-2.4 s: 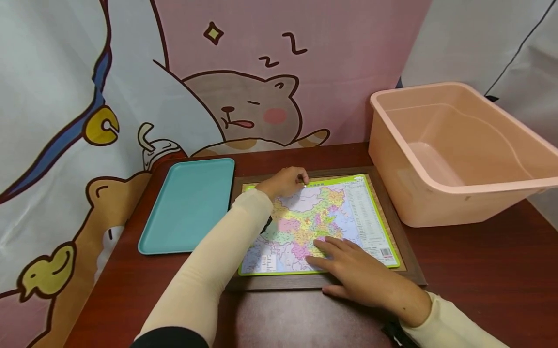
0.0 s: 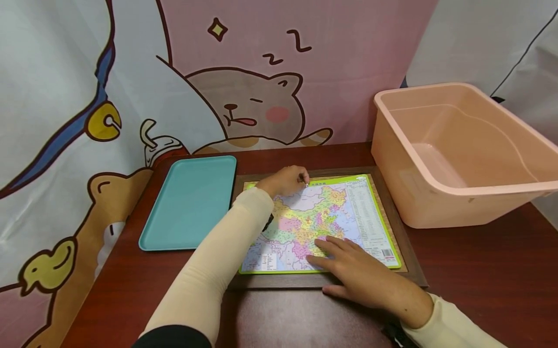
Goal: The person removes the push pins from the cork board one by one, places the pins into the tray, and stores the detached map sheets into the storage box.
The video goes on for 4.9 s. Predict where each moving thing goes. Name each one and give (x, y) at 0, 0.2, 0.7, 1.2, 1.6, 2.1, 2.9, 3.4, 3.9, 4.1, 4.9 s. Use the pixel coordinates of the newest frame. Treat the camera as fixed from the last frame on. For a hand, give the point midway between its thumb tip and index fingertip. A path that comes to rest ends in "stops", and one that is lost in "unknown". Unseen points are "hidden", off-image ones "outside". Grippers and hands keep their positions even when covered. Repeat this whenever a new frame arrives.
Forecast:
small metal push pin: (307, 184) (307, 184) (307, 183) (307, 184) (306, 184) (305, 183) (305, 183) (300, 185) (287, 184) (284, 184) (263, 185)
left hand: (313, 186) (313, 187) (312, 186) (312, 186) (311, 186) (311, 185) (310, 186) (305, 189) (293, 189) (290, 188) (269, 187)

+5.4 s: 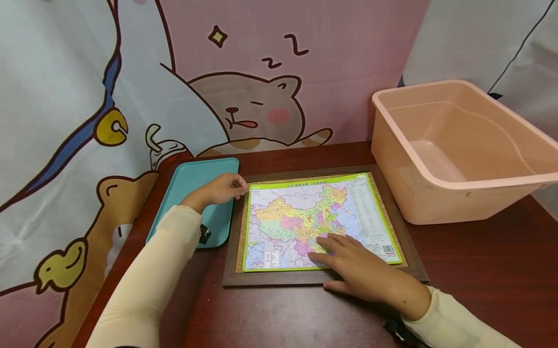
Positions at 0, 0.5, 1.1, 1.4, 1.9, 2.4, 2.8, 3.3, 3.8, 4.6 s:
small metal push pin: (246, 190) (230, 195) (227, 201) (227, 201) (226, 203) (226, 202) hidden hidden hidden hidden
left hand: (251, 190) (236, 195) (232, 202) (232, 203) (232, 202) (234, 190) (242, 187) (248, 196) (253, 202) (257, 199)

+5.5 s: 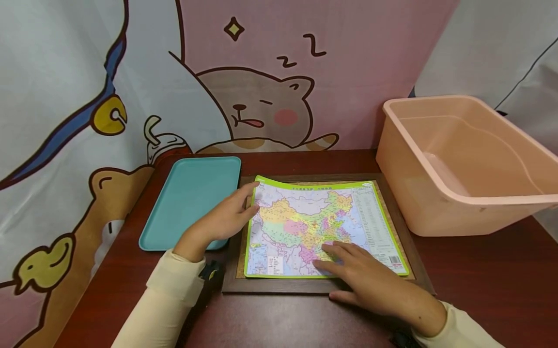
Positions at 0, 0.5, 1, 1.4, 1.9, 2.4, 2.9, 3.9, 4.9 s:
left hand: (265, 193) (266, 188) (268, 182) (276, 192) (274, 192) (273, 190) stops

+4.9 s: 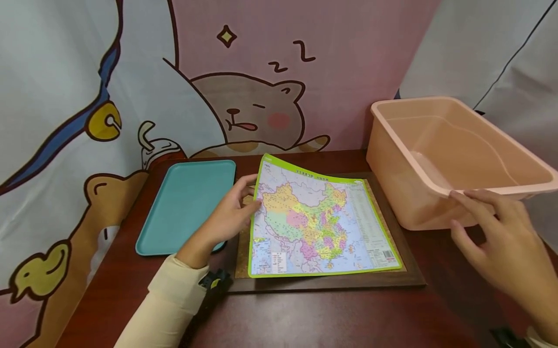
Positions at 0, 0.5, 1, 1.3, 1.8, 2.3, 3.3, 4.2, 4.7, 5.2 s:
green-bordered map sheet: (315, 222) (316, 221) (316, 215) (314, 212) (313, 212) (315, 204) (335, 183) (357, 174) (379, 166) (398, 163)
left hand: (267, 186) (266, 185) (261, 182) (258, 179) (258, 179) (252, 176) (259, 163) (289, 151) (315, 141) (338, 133)
right hand: (460, 209) (460, 208) (460, 205) (460, 204) (463, 224) (461, 223) (468, 225) stops

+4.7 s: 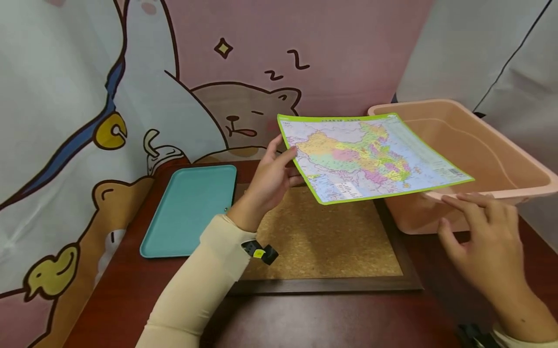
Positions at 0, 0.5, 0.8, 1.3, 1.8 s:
green-bordered map sheet: (363, 158) (381, 152) (391, 153) (408, 155) (412, 154)
left hand: (298, 138) (320, 128) (332, 126) (358, 126) (378, 122)

